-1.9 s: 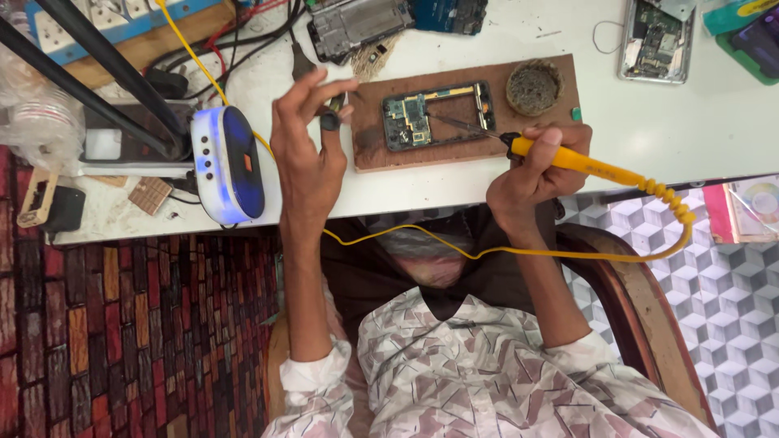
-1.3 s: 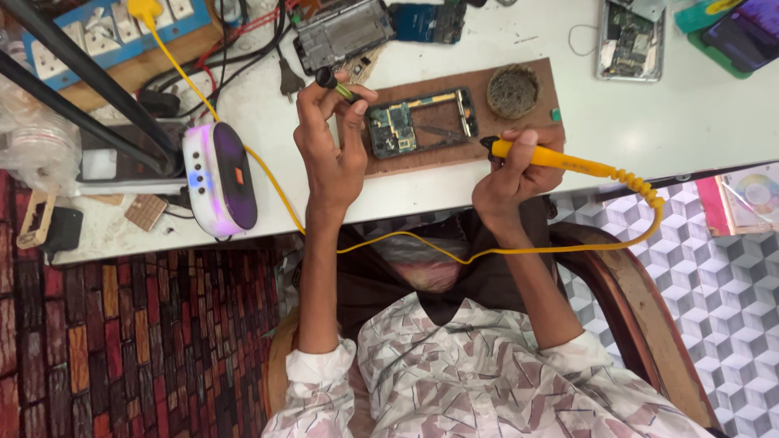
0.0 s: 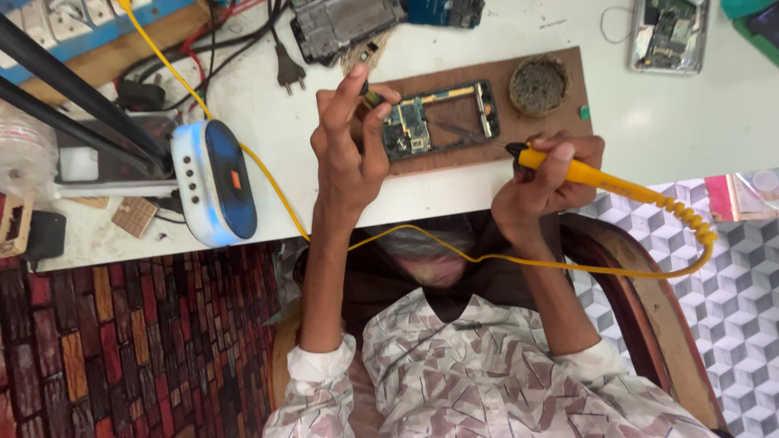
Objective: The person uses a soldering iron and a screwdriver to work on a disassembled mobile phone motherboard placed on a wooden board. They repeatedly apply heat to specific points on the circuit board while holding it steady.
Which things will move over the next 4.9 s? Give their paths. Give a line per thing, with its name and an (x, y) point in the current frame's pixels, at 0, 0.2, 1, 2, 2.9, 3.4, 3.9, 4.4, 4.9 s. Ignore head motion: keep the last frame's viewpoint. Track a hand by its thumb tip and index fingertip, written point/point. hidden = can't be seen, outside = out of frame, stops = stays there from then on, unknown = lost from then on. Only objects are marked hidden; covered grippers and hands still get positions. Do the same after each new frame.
yellow soldering iron: (568, 169) (571, 166) (567, 172) (564, 174) (553, 177) (683, 152) (666, 146) (668, 134) (581, 152)
right hand: (569, 148)/(550, 149) (576, 142)/(555, 145) (564, 152)/(550, 154) (563, 152)/(549, 159) (552, 160)/(541, 162) (700, 129)/(668, 133) (674, 122)/(647, 128) (678, 111)/(650, 117) (585, 159)/(576, 131)

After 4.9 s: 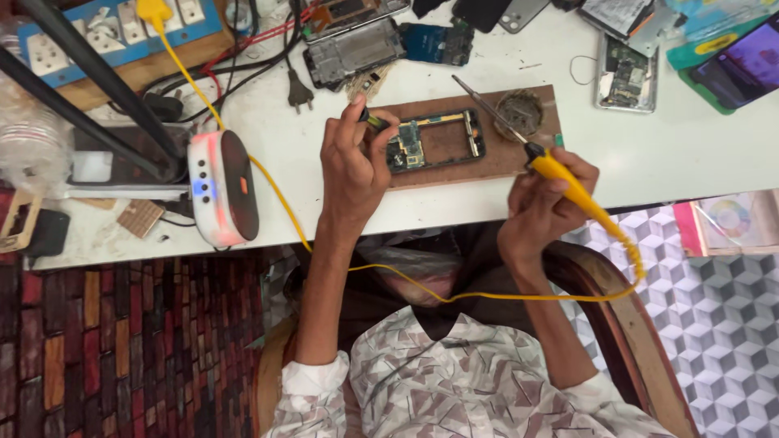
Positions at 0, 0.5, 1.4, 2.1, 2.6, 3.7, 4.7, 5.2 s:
yellow soldering iron: (560, 179) (546, 197) (503, 209) (487, 92) (440, 46) (524, 195) (512, 196) (500, 99)
right hand: (564, 184)/(555, 162) (549, 178)/(534, 182) (488, 179)/(489, 186) (450, 77)/(474, 121) (404, 47)/(435, 78) (514, 170)/(509, 175) (498, 160)/(492, 177) (457, 91)/(465, 104)

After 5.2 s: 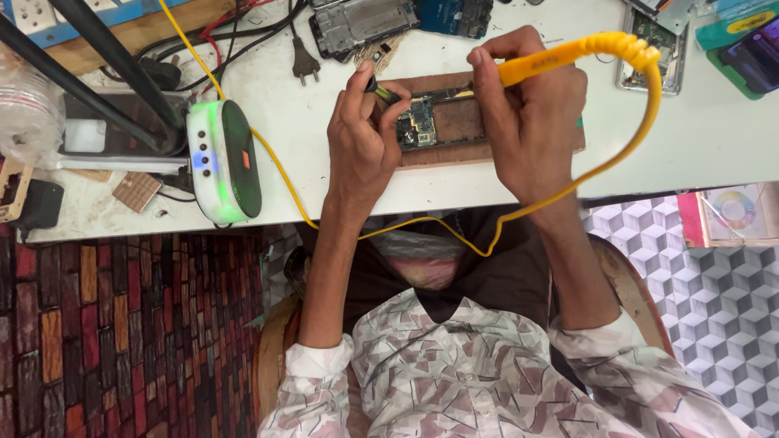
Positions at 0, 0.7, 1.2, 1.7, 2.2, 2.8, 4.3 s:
yellow soldering iron: (526, 68) (543, 92) (686, 156) (660, 165) (660, 139) (646, 162) (584, 173)
green and black screwdriver: (387, 95) (386, 89) (387, 94) (387, 94) (391, 96) (392, 94) (342, 90)
left hand: (398, 98)/(369, 65) (393, 97)/(360, 57) (395, 102)/(365, 67) (398, 98)/(366, 61) (402, 99)/(376, 68) (405, 97)/(380, 65) (353, 92)/(296, 68)
right hand: (480, 58)/(486, 73) (503, 81)/(506, 104) (712, 142)/(676, 133) (678, 141)/(645, 144) (671, 116)/(638, 124) (673, 144)/(631, 142) (595, 150)/(572, 149)

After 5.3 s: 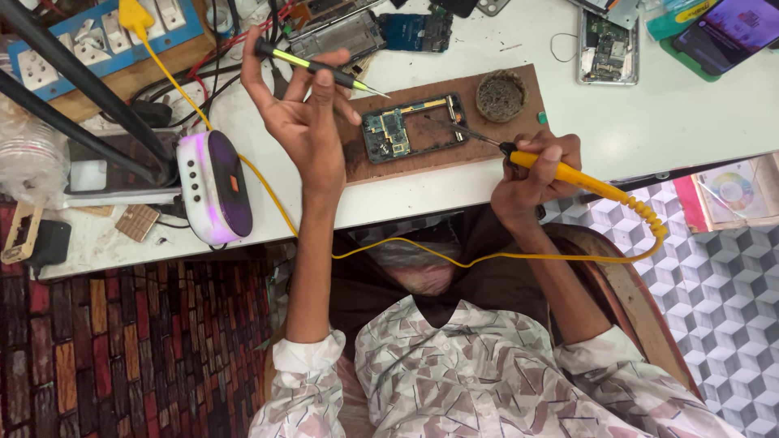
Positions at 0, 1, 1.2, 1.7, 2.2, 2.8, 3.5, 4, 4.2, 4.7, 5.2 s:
yellow soldering iron: (550, 168) (536, 172) (538, 172) (532, 158) (510, 164) (507, 162) (504, 163) (493, 174) (487, 184) (467, 192) (466, 192)
green and black screwdriver: (321, 69) (368, 79) (364, 80) (369, 84) (363, 89) (364, 84) (363, 83) (366, 86) (365, 90) (357, 80) (357, 80)
left hand: (324, 76)/(254, 37) (387, 88)/(345, 44) (388, 88)/(342, 46) (387, 90)/(344, 52) (385, 95)/(340, 55) (387, 92)/(344, 53) (383, 92)/(342, 56) (386, 95)/(347, 59) (387, 99)/(344, 63) (377, 91)/(337, 52) (376, 92)/(338, 53)
right hand: (557, 149)/(537, 154) (539, 150)/(524, 152) (537, 151)/(523, 152) (534, 134)/(516, 143) (501, 138)/(497, 147) (498, 135)/(491, 147) (490, 138)/(477, 149) (482, 147)/(479, 155) (477, 155)/(474, 167) (459, 167)/(456, 172) (454, 165)/(451, 171)

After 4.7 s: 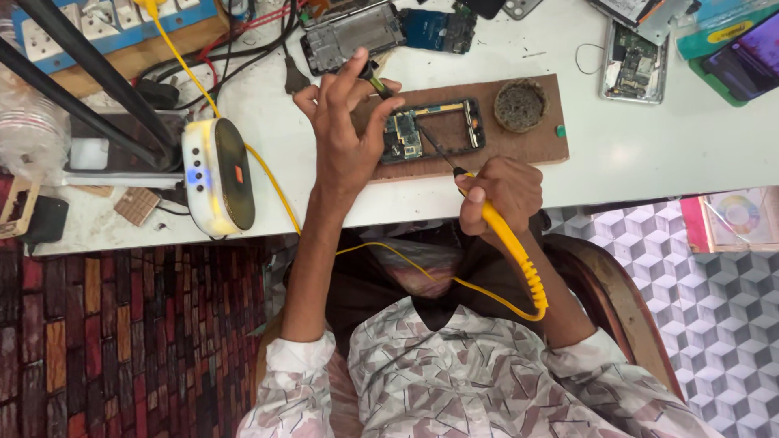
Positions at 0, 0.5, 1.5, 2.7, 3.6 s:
yellow soldering iron: (483, 207) (482, 206) (508, 188) (557, 140) (539, 144)
right hand: (477, 181)/(473, 185) (472, 178)/(468, 183) (498, 160)/(488, 168) (557, 125)/(547, 127) (526, 120)/(527, 133)

